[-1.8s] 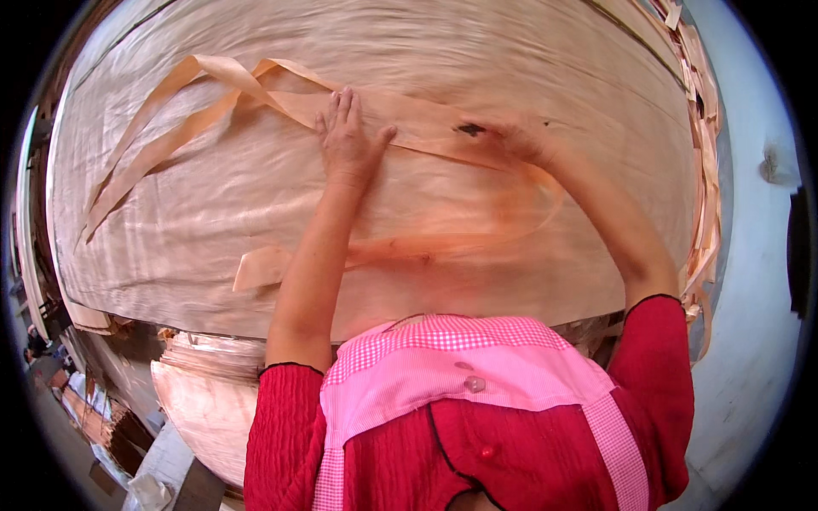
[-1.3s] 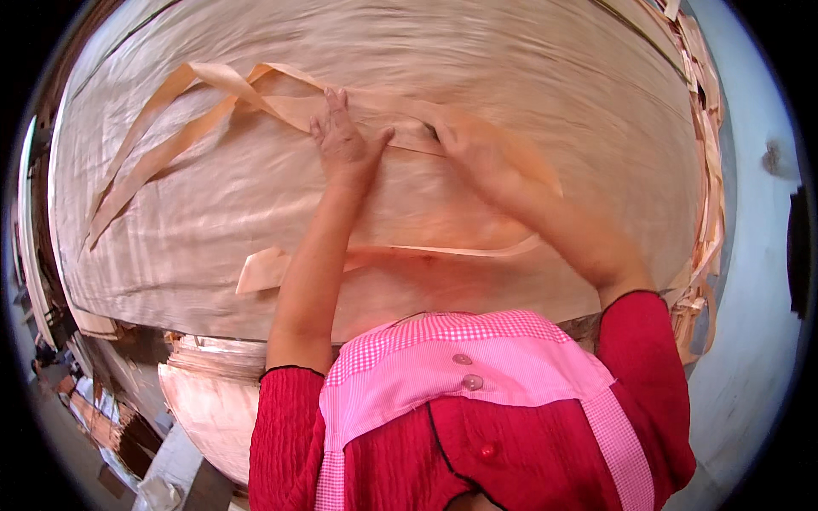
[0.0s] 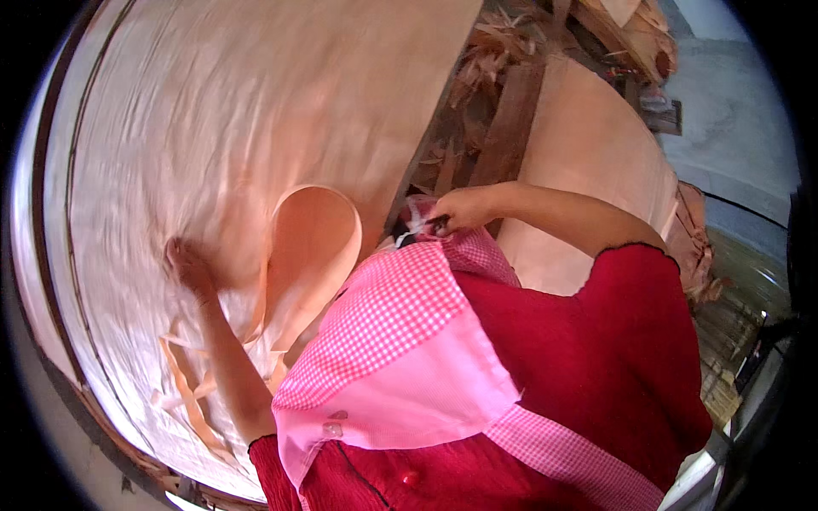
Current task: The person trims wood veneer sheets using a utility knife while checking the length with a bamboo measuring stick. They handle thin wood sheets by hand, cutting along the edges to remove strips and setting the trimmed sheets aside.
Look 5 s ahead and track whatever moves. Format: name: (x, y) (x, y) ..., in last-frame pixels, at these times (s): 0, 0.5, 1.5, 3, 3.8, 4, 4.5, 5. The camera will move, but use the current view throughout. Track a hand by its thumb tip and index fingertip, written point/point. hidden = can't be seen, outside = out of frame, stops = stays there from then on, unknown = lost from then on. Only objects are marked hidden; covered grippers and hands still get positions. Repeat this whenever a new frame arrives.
black utility knife: (438, 224) (499, 252) (427, 215) (223, 32) (399, 254) (313, 162) (235, 204) (232, 203)
white tape strip: (412, 230) (412, 230) (415, 245) (237, 163) (210, 201) (206, 207) (200, 217) (207, 219)
short white tape piece: hidden hidden hidden (163, 370) (169, 310) (169, 348) hidden hidden
left hand: (182, 244)/(176, 237) (179, 244)/(173, 236) (177, 243)/(172, 235) (133, 318)/(134, 303) (160, 312)/(161, 274) (156, 348)/(175, 292) (184, 244)/(179, 237) (205, 237)/(193, 219)
right hand: (447, 232)/(429, 228) (494, 263)/(476, 262) (437, 227)/(427, 218) (226, 102)/(238, 98) (410, 261)/(397, 248) (301, 211)/(297, 199) (210, 220)/(219, 219) (208, 213)/(217, 218)

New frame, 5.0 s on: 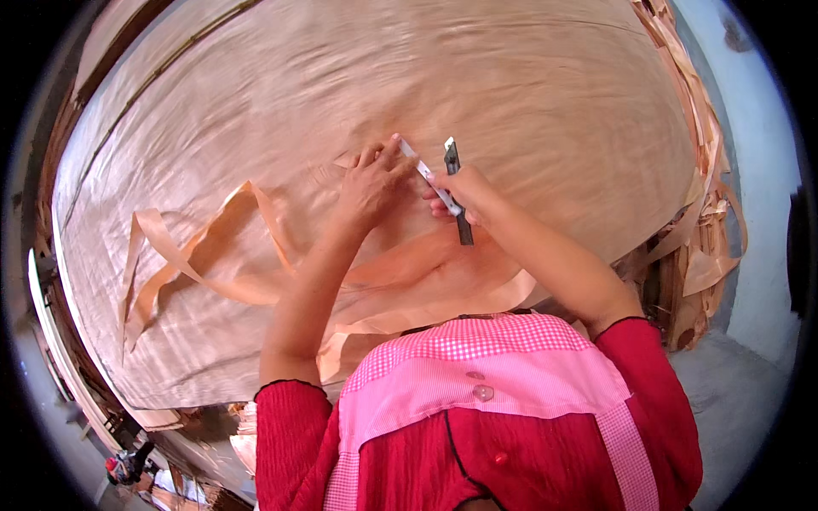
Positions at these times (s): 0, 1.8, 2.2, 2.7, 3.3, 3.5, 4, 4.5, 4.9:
black utility knife: (458, 192) (585, 250) (663, 264) (736, 237) hidden hidden hidden (684, 101) (641, 72)
long looped veneer strip: (409, 262) (447, 235) (611, 241) (711, 200) (723, 239) (733, 236) hidden hidden hidden
white tape strip: (428, 175) (568, 214) hidden hidden hidden hidden hidden hidden hidden
left hand: (400, 180)/(408, 156) (363, 325)/(352, 310) (664, 268)/(659, 259) (710, 232)/(707, 221) (699, 194)/(694, 188) (737, 202)/(735, 198) (702, 172)/(702, 165) (679, 171)/(676, 168) (677, 183)/(672, 187)
right hand: (429, 171)/(427, 182) (562, 257)/(559, 218) (656, 287)/(673, 228) (740, 230)/(737, 221) (744, 238)/(742, 237) (747, 260)/(743, 263) (741, 200)/(742, 197) (683, 102)/(680, 103) (641, 70)/(632, 71)

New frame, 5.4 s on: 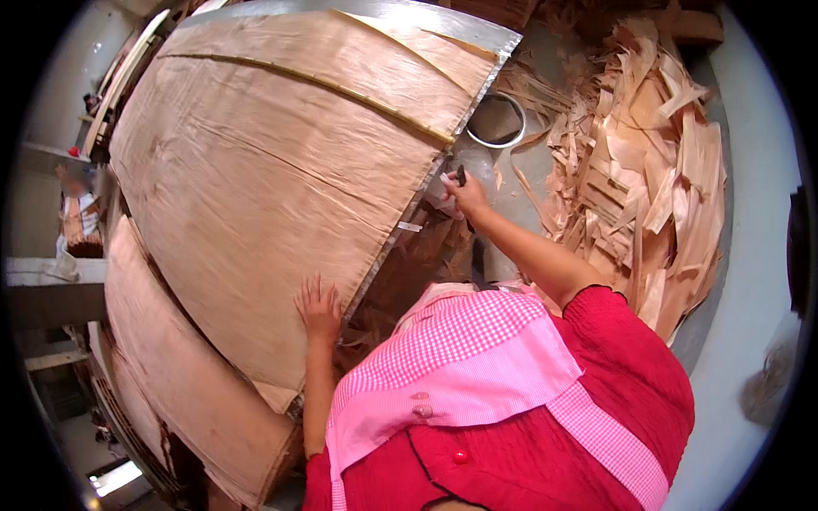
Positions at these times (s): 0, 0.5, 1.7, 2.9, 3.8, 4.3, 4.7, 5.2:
black utility knife: (461, 185) (436, 192) hidden (298, 235) hidden hidden hidden outside
long tapered veneer offcut: (408, 492) (408, 492) (408, 492) (408, 492) (468, 504) outside outside outside
left hand: (338, 300)/(332, 284) (368, 266)/(358, 250) (493, 389)/(486, 386) (531, 393)/(499, 414) (437, 482)/(444, 496) outside outside outside
right hand: (446, 179)/(446, 186) (423, 197)/(425, 201) (411, 239)/(407, 230) (292, 255)/(284, 253) (312, 431)/(310, 429) (324, 477)/(325, 474) outside outside

